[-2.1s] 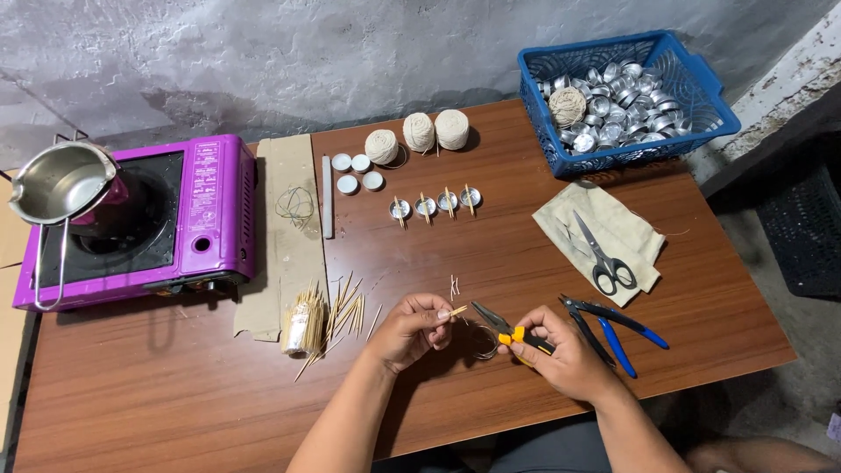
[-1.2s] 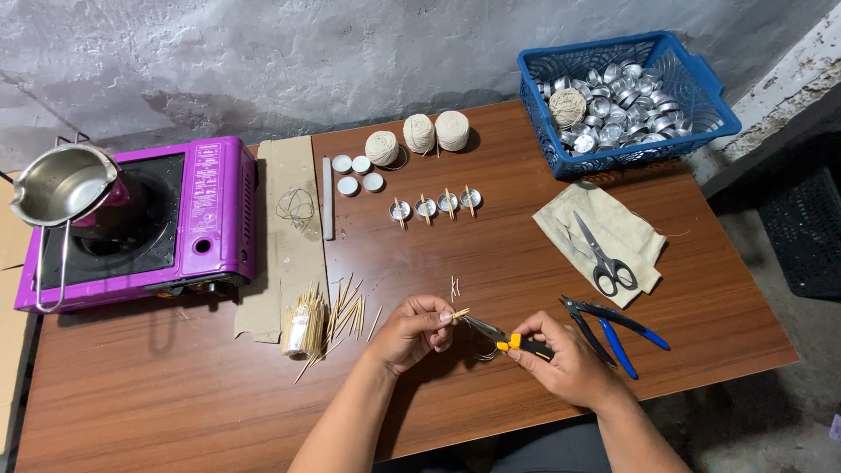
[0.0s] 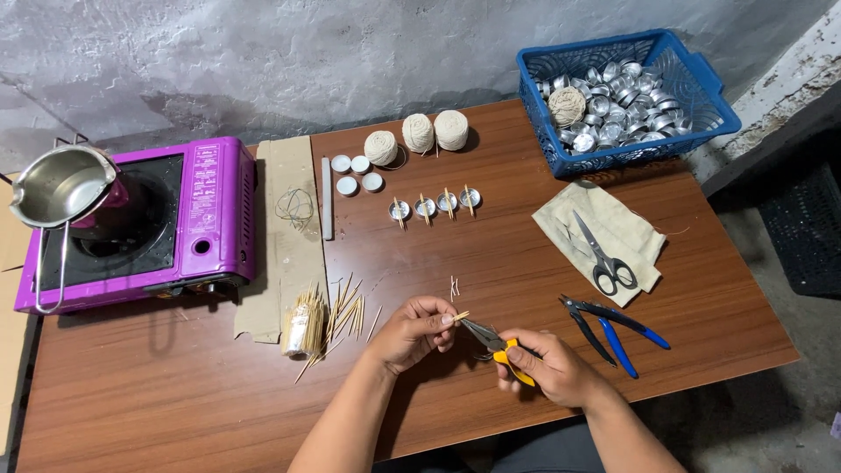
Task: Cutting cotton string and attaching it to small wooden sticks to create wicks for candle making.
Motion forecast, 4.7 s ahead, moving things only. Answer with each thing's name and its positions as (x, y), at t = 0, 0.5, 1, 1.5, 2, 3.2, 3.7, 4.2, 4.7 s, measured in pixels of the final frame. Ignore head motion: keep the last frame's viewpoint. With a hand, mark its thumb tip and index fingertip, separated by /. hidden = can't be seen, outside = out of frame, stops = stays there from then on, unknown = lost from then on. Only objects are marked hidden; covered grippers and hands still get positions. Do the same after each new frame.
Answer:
yellow-handled needle-nose pliers: (503, 349) (495, 364) (492, 369) (483, 365) (484, 360) (502, 339) (504, 347) (479, 361) (471, 374)
pair of small wooden sticks: (455, 318) (453, 324) (451, 323) (444, 321) (442, 320) (462, 296) (461, 311) (452, 313) (440, 323)
left hand: (453, 323)/(455, 324) (453, 327)/(457, 326) (451, 323)/(457, 320) (445, 308)/(452, 292) (442, 309)/(447, 292) (452, 310)/(452, 306) (459, 321)/(464, 309) (466, 316)/(470, 313) (438, 314)/(448, 304)
right hand: (508, 352)/(488, 357) (504, 354)/(488, 375) (500, 362)/(485, 382) (491, 356)/(477, 376) (488, 360)/(485, 379) (506, 339)/(487, 344) (509, 347)/(490, 357) (487, 353)/(467, 369) (477, 365)/(461, 381)

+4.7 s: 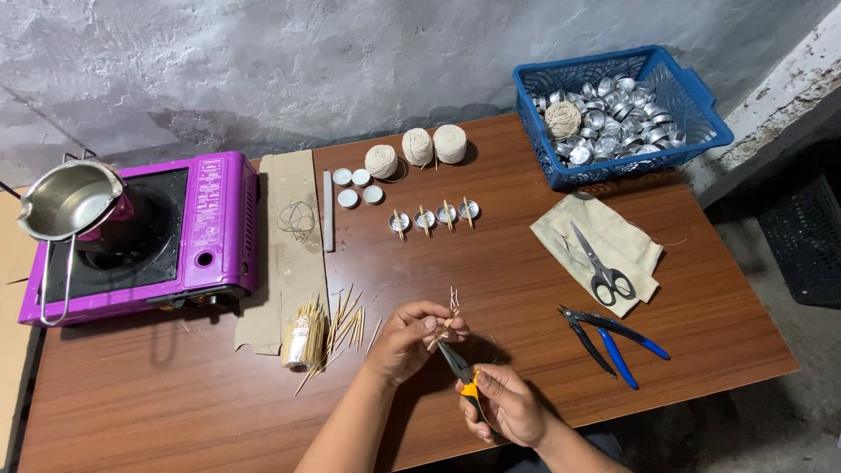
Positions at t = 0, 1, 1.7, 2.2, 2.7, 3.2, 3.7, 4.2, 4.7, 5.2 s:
yellow-handled needle-nose pliers: (470, 384) (484, 362) (481, 375) (523, 317) (518, 309) (528, 321) stops
pair of small wooden sticks: (440, 334) (462, 322) (453, 324) (442, 309) (447, 309) (443, 304) (437, 296) (437, 294) (434, 293) (430, 289)
short cotton wick piece: hidden hidden hidden hidden hidden (453, 300) (447, 297) (436, 296) (437, 293) (432, 289)
left hand: (438, 324)/(448, 314) (466, 337)/(471, 327) (461, 335)/(463, 330) (450, 325)/(443, 317) (456, 326)/(447, 316) (459, 318)/(452, 306) (444, 304)/(439, 295) (449, 306)/(443, 302) (432, 302)/(432, 296) (430, 298)/(431, 294)
right hand: (477, 376)/(461, 392) (494, 357)/(472, 366) (503, 363)/(467, 379) (525, 331)/(508, 317) (516, 325)/(515, 295) (464, 320)/(453, 296) (441, 289)/(437, 286) (441, 293)/(440, 293) (442, 300)/(435, 296) (442, 305)/(431, 291)

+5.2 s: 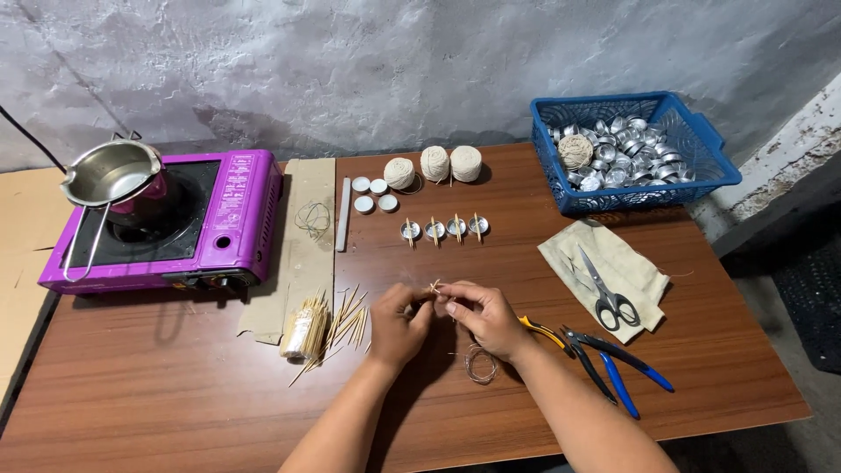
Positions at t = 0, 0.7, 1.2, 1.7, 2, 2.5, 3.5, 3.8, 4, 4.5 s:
pair of small wooden sticks: (435, 290) (445, 297) (445, 298) (440, 291) (443, 295) (454, 287) (436, 282) (423, 273) (432, 273) (432, 273)
left hand: (433, 301)/(435, 295) (453, 307)/(447, 295) (451, 309)/(447, 298) (449, 304)/(436, 291) (448, 306)/(430, 296) (446, 304)/(435, 296) (438, 290)/(444, 294) (423, 283)/(430, 287) (433, 287)/(439, 295) (434, 287)/(437, 297)
right hand: (445, 306)/(436, 291) (448, 299)/(446, 291) (450, 297)/(446, 292) (452, 295)/(445, 290) (447, 302)/(443, 299) (453, 291)/(447, 292) (443, 308)/(454, 296) (504, 255)/(509, 248) (596, 144)/(596, 137) (579, 164)/(591, 173)

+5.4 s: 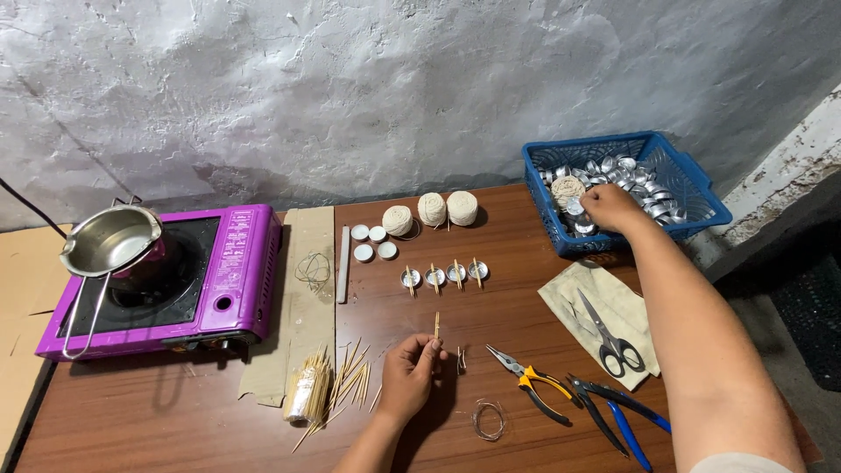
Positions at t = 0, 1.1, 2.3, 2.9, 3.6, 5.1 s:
pair of small wooden sticks: (436, 328) (438, 329) (439, 334) (507, 273) stops
aluminium tealight cup: (576, 206) (503, 265) stops
left hand: (438, 344)/(444, 351) (440, 345)/(447, 351) (441, 347)/(446, 343) (456, 356)/(455, 343) (460, 360)/(457, 349) (436, 339)/(436, 339)
right hand: (584, 199)/(579, 211) (506, 275)/(503, 271) (444, 363)/(438, 366) (511, 288)/(504, 297) (500, 283)/(501, 295) (463, 355)/(468, 354)

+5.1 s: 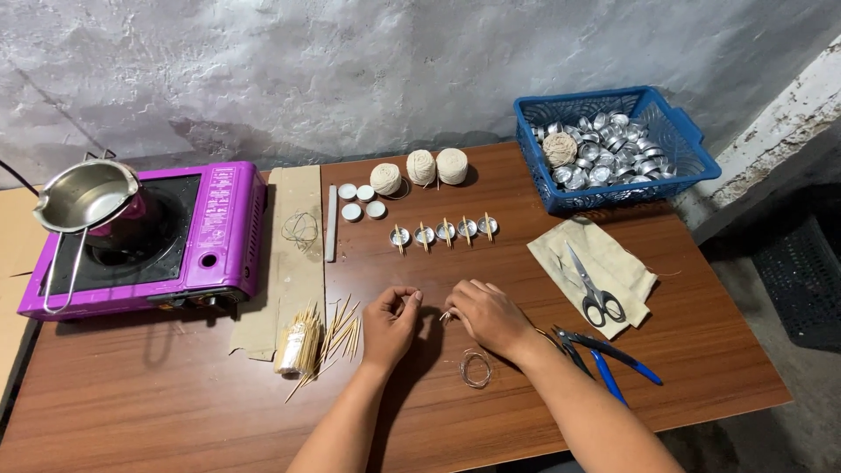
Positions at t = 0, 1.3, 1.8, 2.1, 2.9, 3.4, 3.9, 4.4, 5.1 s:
pair of small wooden sticks: hidden hidden hidden hidden (399, 311) (414, 320) (441, 302) (449, 318) (447, 320)
short cotton wick piece: (445, 315) (444, 302) (444, 302) (444, 302) (444, 302) (444, 302) (460, 289) (455, 315) (452, 315)
left hand: (422, 295)/(423, 294) (344, 349)/(330, 348) (347, 353)/(335, 346) (347, 351)/(337, 344) (402, 316)/(403, 307) (414, 331)/(415, 324) (444, 314)/(446, 305) (449, 332)/(451, 320) (448, 329)/(447, 318)
right hand: (449, 311)/(454, 310) (449, 311)/(445, 302) (450, 312)/(444, 302) (450, 311)/(446, 302) (452, 310)/(446, 299) (454, 309)/(447, 301) (467, 289)/(464, 286) (459, 299)/(453, 299) (454, 305)/(446, 300)

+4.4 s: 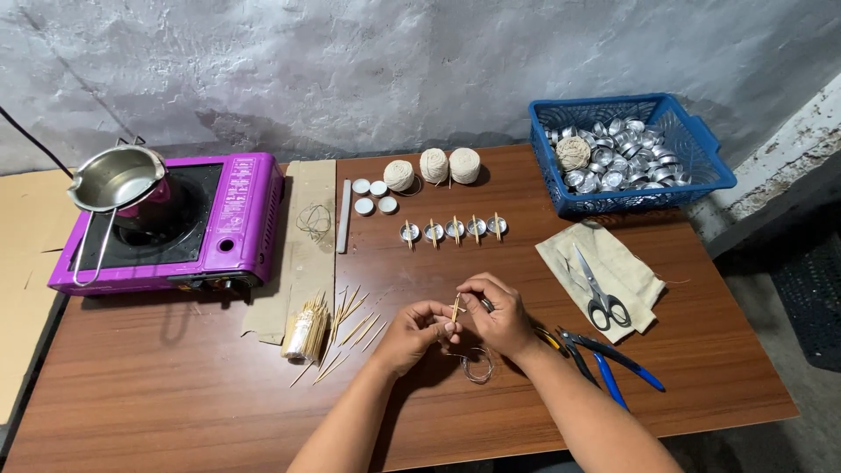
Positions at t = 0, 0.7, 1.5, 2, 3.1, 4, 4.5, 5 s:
left hand: (454, 325)/(456, 313) (453, 321)/(452, 311) (449, 317)/(450, 308) (450, 316)/(450, 306) (443, 310)/(433, 306) (454, 320)/(443, 314) (452, 309)/(451, 304) (449, 313)/(453, 313)
right hand: (465, 293)/(459, 292) (460, 298)/(452, 293) (457, 305)/(446, 300) (461, 308)/(459, 290) (447, 311)/(444, 309) (453, 305)/(443, 306) (453, 298)/(448, 301) (452, 300)/(447, 308)

